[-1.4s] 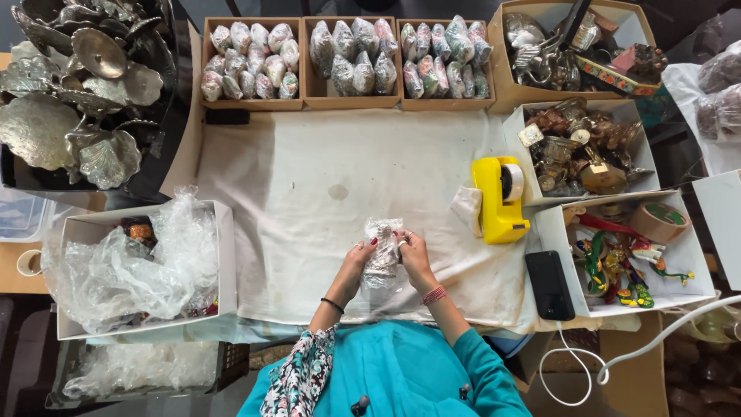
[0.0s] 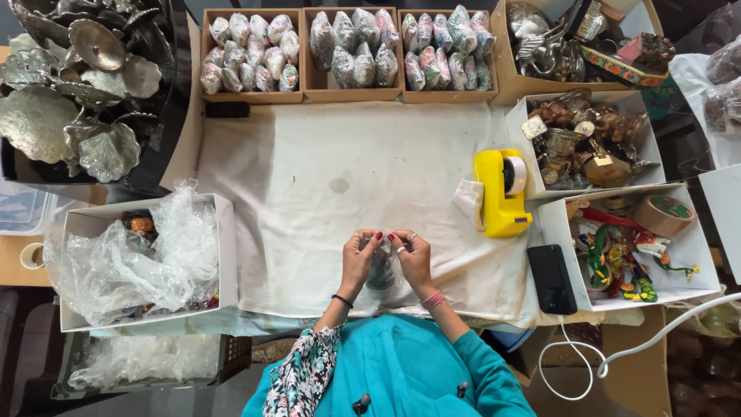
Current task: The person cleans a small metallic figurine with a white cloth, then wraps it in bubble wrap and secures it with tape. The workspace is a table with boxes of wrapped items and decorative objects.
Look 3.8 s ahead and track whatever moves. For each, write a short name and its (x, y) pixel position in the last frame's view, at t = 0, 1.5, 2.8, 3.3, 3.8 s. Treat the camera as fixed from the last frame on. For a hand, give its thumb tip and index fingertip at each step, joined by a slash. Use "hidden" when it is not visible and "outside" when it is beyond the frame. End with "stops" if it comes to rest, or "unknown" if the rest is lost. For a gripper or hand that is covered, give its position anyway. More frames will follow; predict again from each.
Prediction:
left hand: (376, 236)/(378, 235) (365, 249)/(360, 239) (377, 257)/(370, 253) (370, 242)/(367, 244) (374, 256)/(370, 246)

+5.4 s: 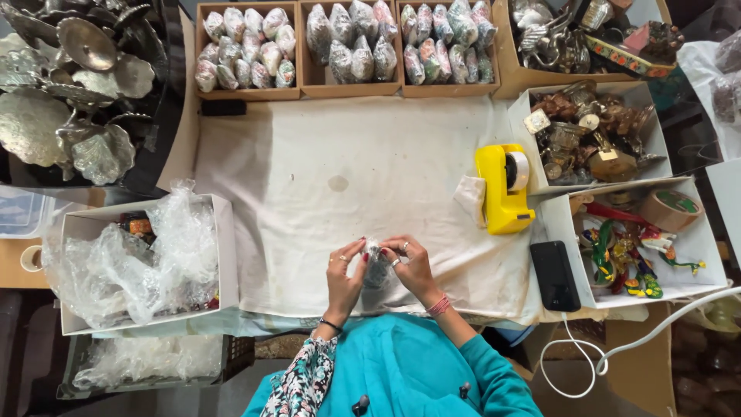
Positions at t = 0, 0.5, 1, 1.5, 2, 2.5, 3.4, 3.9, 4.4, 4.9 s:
bubble-wrapped metal figurine: (374, 265) (376, 267) (382, 249) (395, 231) (391, 235) (386, 205) (364, 178) (367, 179) (378, 178) (377, 178)
left hand: (364, 257)/(364, 243) (379, 258)/(375, 248) (368, 237)/(350, 223) (399, 250)/(392, 223) (383, 241)/(378, 217) (382, 205)/(376, 192) (362, 166)/(356, 167) (367, 168)/(355, 160) stops
right hand: (385, 250)/(381, 244) (387, 252)/(382, 241) (401, 227)/(394, 229) (408, 218)/(405, 215) (401, 237)/(397, 219) (402, 220)/(392, 194) (378, 198)/(366, 172) (370, 197)/(377, 184) (375, 194)/(380, 184) (407, 187)/(401, 183)

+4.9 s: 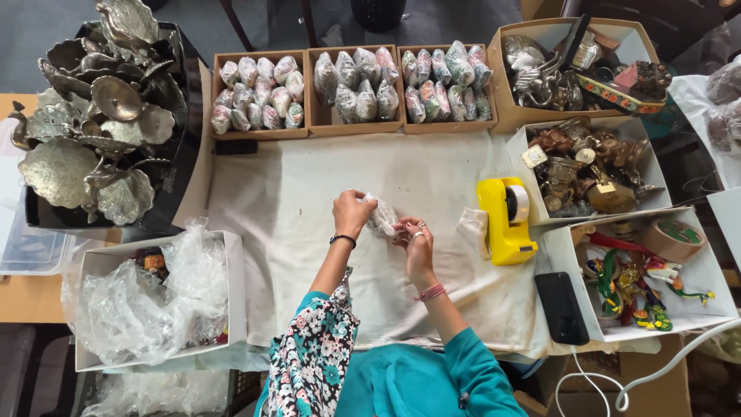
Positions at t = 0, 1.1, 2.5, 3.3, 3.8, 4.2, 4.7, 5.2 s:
bubble-wrapped metal figurine: (381, 217) (367, 237) (380, 237) (389, 239) (379, 246) stops
left hand: (373, 202)/(362, 197) (349, 241)/(344, 231) (373, 219)/(348, 208) (371, 227)/(349, 212) (361, 241)/(342, 225) stops
right hand: (410, 225)/(404, 221) (530, 232)/(545, 231) (409, 232)/(404, 227) (484, 230)/(484, 228) (539, 236)/(540, 239) (533, 237)/(531, 236) (538, 244)/(538, 241) (534, 253)/(539, 250)

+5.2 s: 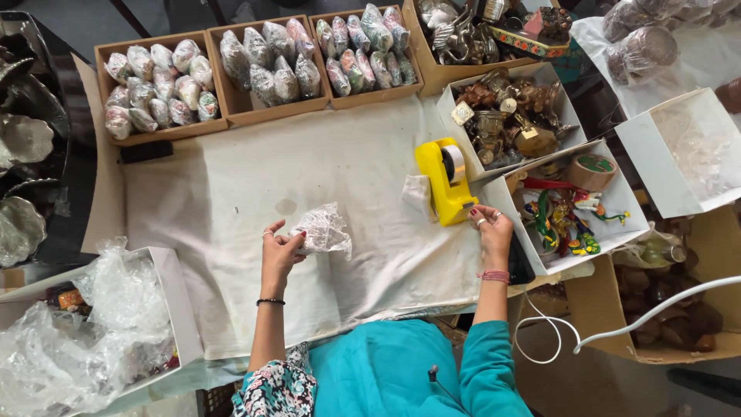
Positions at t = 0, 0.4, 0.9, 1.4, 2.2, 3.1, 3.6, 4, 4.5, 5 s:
bubble-wrapped metal figurine: (321, 231) (320, 231) (319, 231) (310, 231) (305, 225) (306, 225) (301, 225) (300, 234) (297, 230) (303, 233)
left hand: (303, 234)/(282, 222) (301, 235)/(281, 224) (303, 236)/(282, 224) (301, 238)/(285, 228) (303, 219)/(289, 211) (297, 223)/(291, 214) (302, 233)/(286, 229) (304, 249)/(290, 231) (290, 241)/(287, 235) (286, 249)/(291, 247)
right hand: (473, 209)/(476, 206) (473, 211)/(482, 207) (467, 217)/(478, 215) (322, 236)/(322, 224) (312, 214)/(305, 205) (300, 221)/(300, 213) (314, 235)/(301, 228) (303, 240)/(306, 227) (312, 224)/(316, 218) (328, 251)/(339, 217)

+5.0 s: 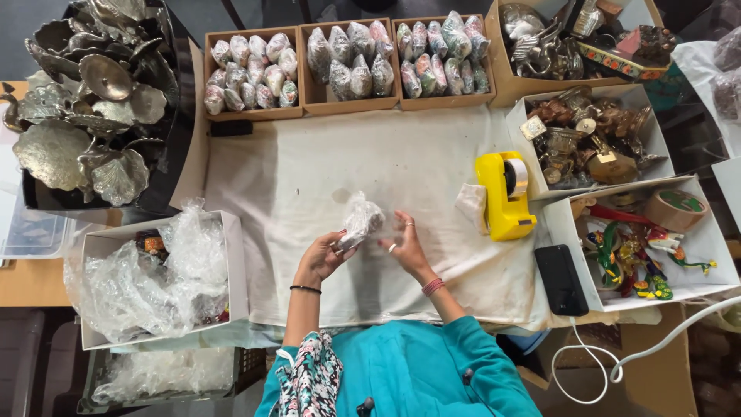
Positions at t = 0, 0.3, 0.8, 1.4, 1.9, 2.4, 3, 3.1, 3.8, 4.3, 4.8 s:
bubble-wrapped metal figurine: (360, 221) (370, 239) (370, 222) (380, 229) (385, 234) (394, 236) (385, 233) (381, 231) (372, 242) (377, 239) (383, 235)
left hand: (342, 234)/(347, 233) (343, 234)/(354, 237) (381, 241)/(363, 224) (377, 249)/(375, 240) (377, 265)/(374, 263) (401, 284)/(396, 260) (375, 246)/(366, 232) (376, 243)/(370, 235) (372, 271)/(342, 249) (377, 275)/(375, 251) (400, 263)/(398, 244)
right hand: (380, 243)/(396, 212) (376, 255)/(378, 219) (379, 241)/(382, 225) (382, 243)/(394, 226) (396, 240)/(397, 234) (407, 242)/(409, 233) (390, 253)/(381, 246) (386, 254)/(378, 248) (398, 262)/(401, 252) (414, 245)/(405, 248) (421, 238)/(415, 238)

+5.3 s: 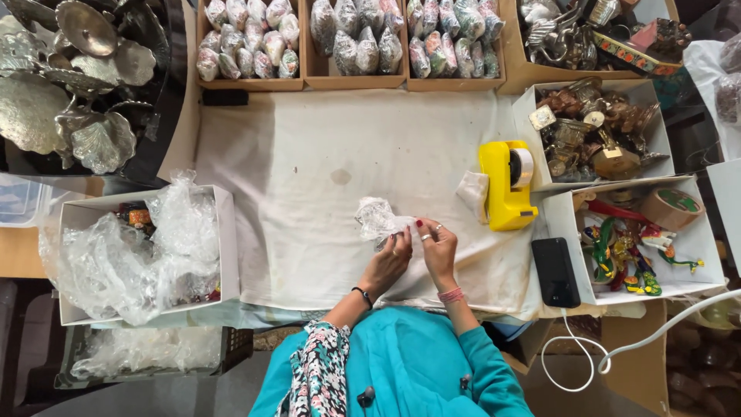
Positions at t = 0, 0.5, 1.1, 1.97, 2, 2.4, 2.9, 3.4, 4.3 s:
bubble-wrapped metal figurine: (380, 221) (371, 222) (371, 228) (371, 223) (373, 223) (372, 229) (361, 230) (365, 235) (358, 235)
left hand: (405, 252)/(404, 234) (383, 274)/(393, 260) (352, 251)/(356, 246) (352, 252)/(342, 238) (350, 250)/(336, 237) (379, 245)/(377, 232) (381, 245)/(355, 238) (372, 246)/(371, 243) (353, 243)/(361, 238)
right hand: (420, 223)/(416, 220) (391, 244)/(389, 239) (388, 249)/(389, 247) (378, 237)/(389, 218) (381, 235)/(391, 218) (396, 237)/(378, 232) (387, 232)/(388, 230) (395, 237)/(390, 232) (387, 246)/(382, 239)

